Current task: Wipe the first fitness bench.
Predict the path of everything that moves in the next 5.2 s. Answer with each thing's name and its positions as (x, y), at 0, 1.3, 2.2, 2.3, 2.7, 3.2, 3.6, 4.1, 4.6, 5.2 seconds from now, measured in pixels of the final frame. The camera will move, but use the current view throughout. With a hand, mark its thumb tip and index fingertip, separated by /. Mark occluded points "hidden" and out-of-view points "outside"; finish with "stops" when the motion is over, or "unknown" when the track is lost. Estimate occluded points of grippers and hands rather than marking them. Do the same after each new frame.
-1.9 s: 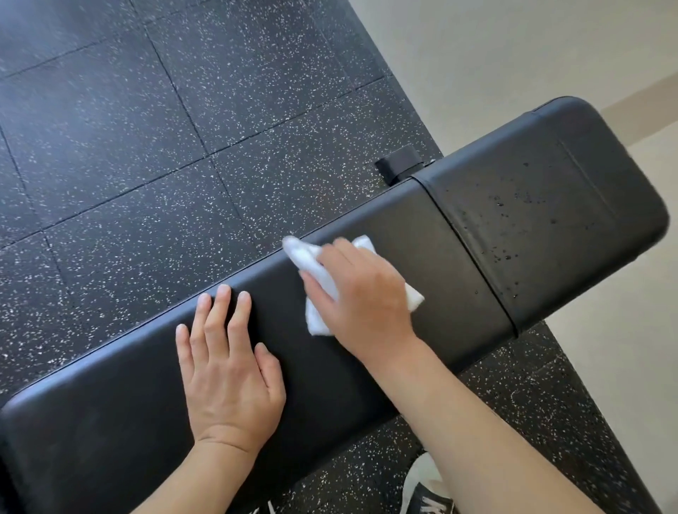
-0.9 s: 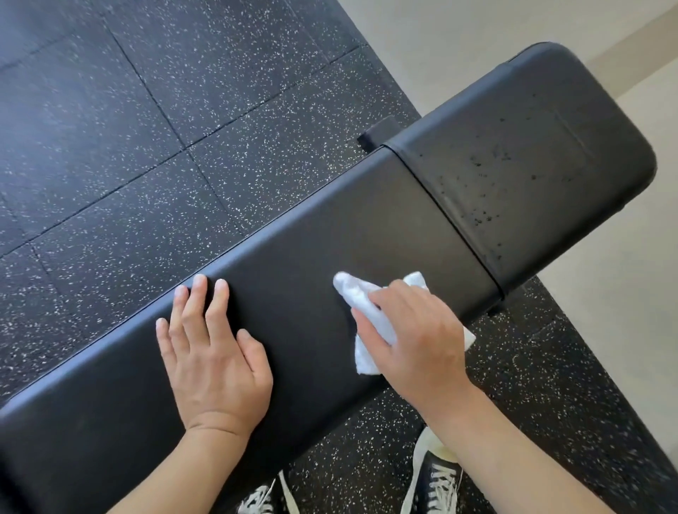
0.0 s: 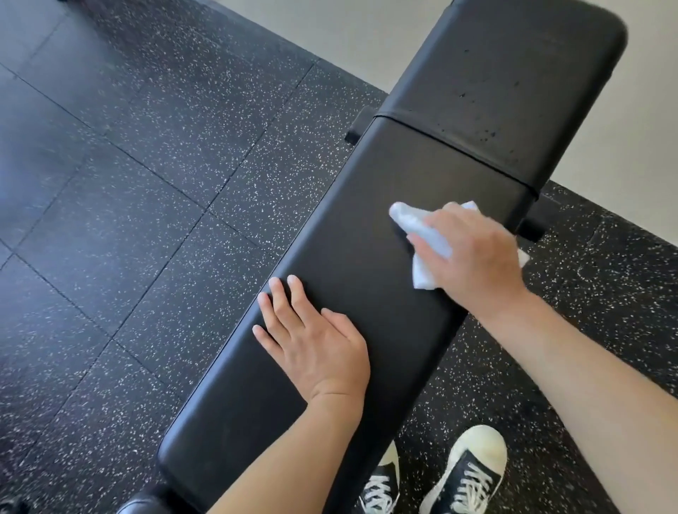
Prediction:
white cleaning cloth: (436, 242) (529, 213) (519, 237) (494, 286) (486, 290) (408, 423) (365, 499) (355, 512) (407, 416) (337, 464)
left hand: (323, 315)/(291, 282) (425, 276)/(435, 230) (425, 276)/(438, 230) (423, 277)/(438, 229) (425, 276)/(443, 230) (395, 330)/(410, 286) (286, 477)/(304, 426) (281, 477)/(302, 425) (283, 477)/(302, 423) (284, 476)/(300, 419)
right hand: (423, 227)/(436, 231) (547, 203)/(537, 216) (527, 228)/(523, 247) (500, 274)/(495, 289) (493, 276)/(493, 294) (418, 411)/(416, 425) (376, 481)/(380, 502) (366, 505)/outside (422, 410)/(416, 422) (337, 456)/(348, 460)

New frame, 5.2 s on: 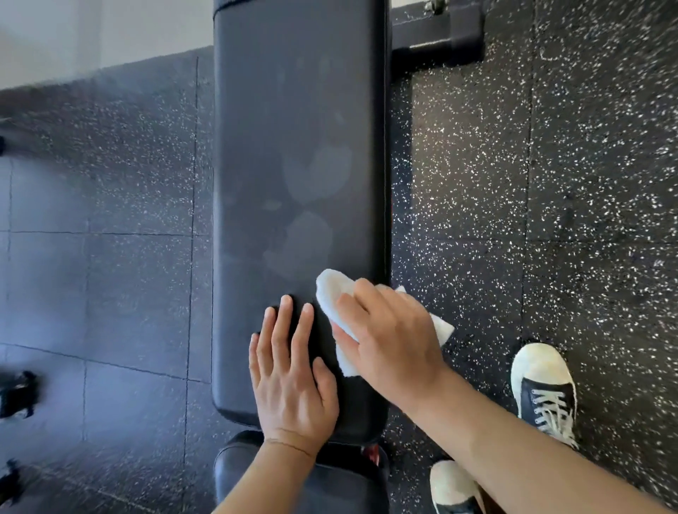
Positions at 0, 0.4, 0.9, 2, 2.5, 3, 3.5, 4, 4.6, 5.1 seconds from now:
white cleaning cloth: (343, 316) (259, 166) (291, 250) (192, 240) (207, 158) (209, 392) (199, 269) (204, 345) (206, 244) (211, 72)
left hand: (314, 357)/(301, 306) (315, 360)/(302, 304) (315, 357)/(303, 307) (239, 364)/(209, 354) (230, 371)/(208, 392) (243, 385)/(222, 421) (254, 396)/(244, 428) (218, 373)/(212, 375) (207, 312)/(231, 306) (201, 302)/(225, 311)
right hand: (343, 311)/(349, 305) (262, 165)/(256, 150) (279, 249)/(291, 238) (181, 240)/(196, 226) (183, 165)/(214, 154) (196, 400)/(211, 381) (180, 288)/(209, 256) (192, 359)/(208, 338) (190, 248)/(214, 234) (195, 89)/(217, 72)

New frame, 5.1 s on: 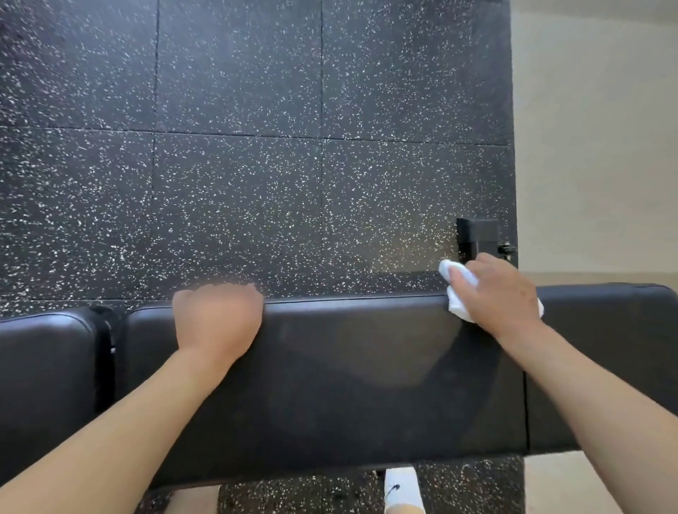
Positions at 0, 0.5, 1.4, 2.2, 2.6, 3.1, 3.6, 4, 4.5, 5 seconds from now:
white cleaning cloth: (466, 286) (300, 296) (564, 437) (555, 407) (551, 316) (553, 316) (591, 308) (579, 278) (632, 340) (584, 384)
left hand: (241, 287)/(233, 324) (250, 292)/(243, 324) (483, 285)/(465, 308) (486, 288)/(467, 300) (489, 289)/(466, 288) stops
right hand: (452, 267)/(466, 287) (296, 279)/(312, 297) (572, 428)/(565, 445) (558, 395)/(558, 404) (565, 301)/(557, 319) (562, 305)/(561, 321) (604, 298)/(598, 311) (578, 271)/(584, 282) (649, 332)/(635, 342) (586, 371)/(583, 379)

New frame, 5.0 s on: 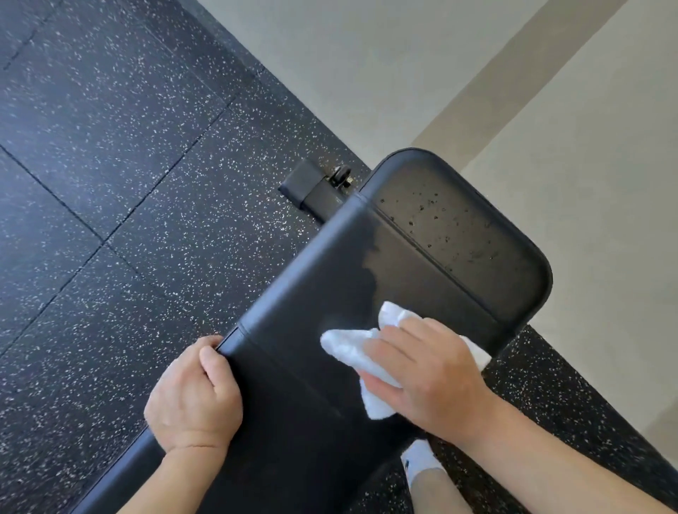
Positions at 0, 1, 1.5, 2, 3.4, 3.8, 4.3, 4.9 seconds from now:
white cleaning cloth: (375, 357) (276, 260) (314, 223) (302, 235) (509, 342) (408, 469) (482, 373) (484, 330)
left hand: (205, 352)/(224, 339) (209, 351)/(225, 359) (209, 349)/(226, 362) (210, 350)/(225, 364) (373, 343)/(401, 291) (374, 344)/(403, 294) (373, 344)/(400, 291) (370, 343)/(394, 287)
right hand: (366, 342)/(377, 348) (261, 240)/(291, 252) (292, 200)/(321, 202) (288, 218)/(310, 227) (520, 335)/(517, 339) (409, 463)/(415, 459) (487, 374)/(487, 374) (487, 329)/(495, 335)

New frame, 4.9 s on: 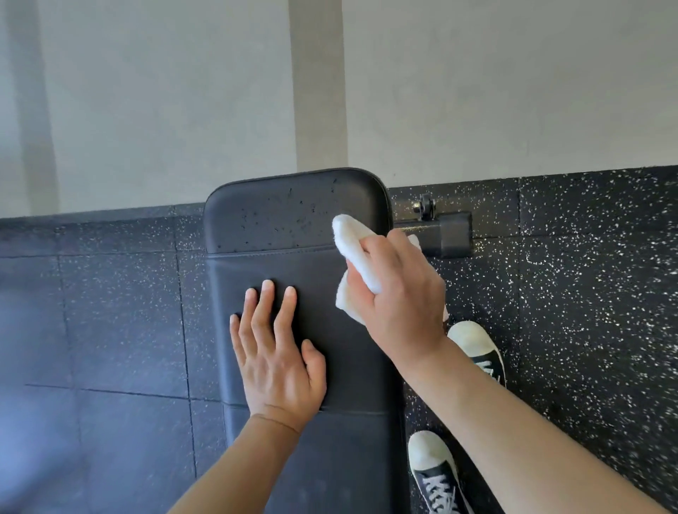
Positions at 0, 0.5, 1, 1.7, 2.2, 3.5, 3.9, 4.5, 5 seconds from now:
white cleaning cloth: (361, 262) (358, 353) (237, 385) (226, 384) (270, 295) (252, 221) (271, 224) (179, 245) (269, 193)
left hand: (302, 342)/(284, 290) (306, 340)/(289, 291) (232, 411)/(240, 401) (228, 413)/(235, 420) (231, 411)/(236, 415) (222, 279)/(225, 279) (224, 280)/(225, 279) (221, 281)/(230, 290) (221, 279)/(223, 278)
right hand: (363, 258)/(373, 257) (358, 350)/(360, 342) (245, 381)/(241, 376) (228, 384)/(227, 373) (269, 300)/(274, 288) (236, 217)/(257, 205) (265, 221)/(276, 210) (189, 243)/(184, 238) (257, 189)/(270, 180)

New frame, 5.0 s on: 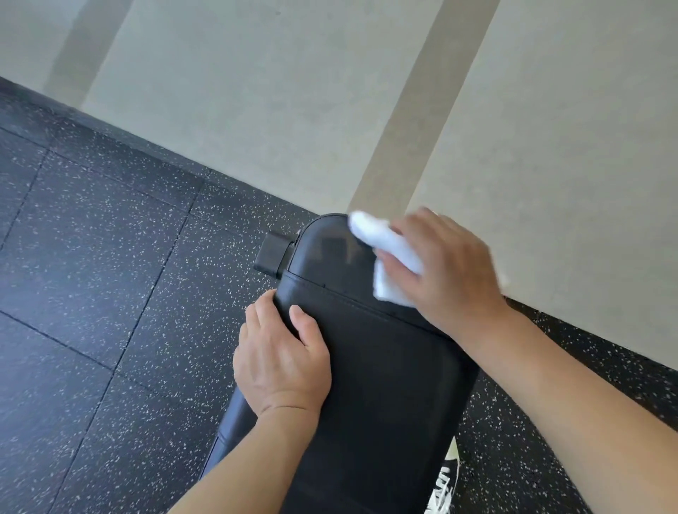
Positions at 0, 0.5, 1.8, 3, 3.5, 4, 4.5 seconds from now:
white cleaning cloth: (394, 252) (329, 261) (283, 257) (328, 213) (450, 253) (475, 263) (368, 297)
right hand: (386, 243)/(400, 240) (329, 260)/(332, 248) (279, 252)/(291, 239) (320, 191)/(345, 205) (452, 238)/(468, 256) (478, 250)/(496, 270) (351, 305)/(380, 288)

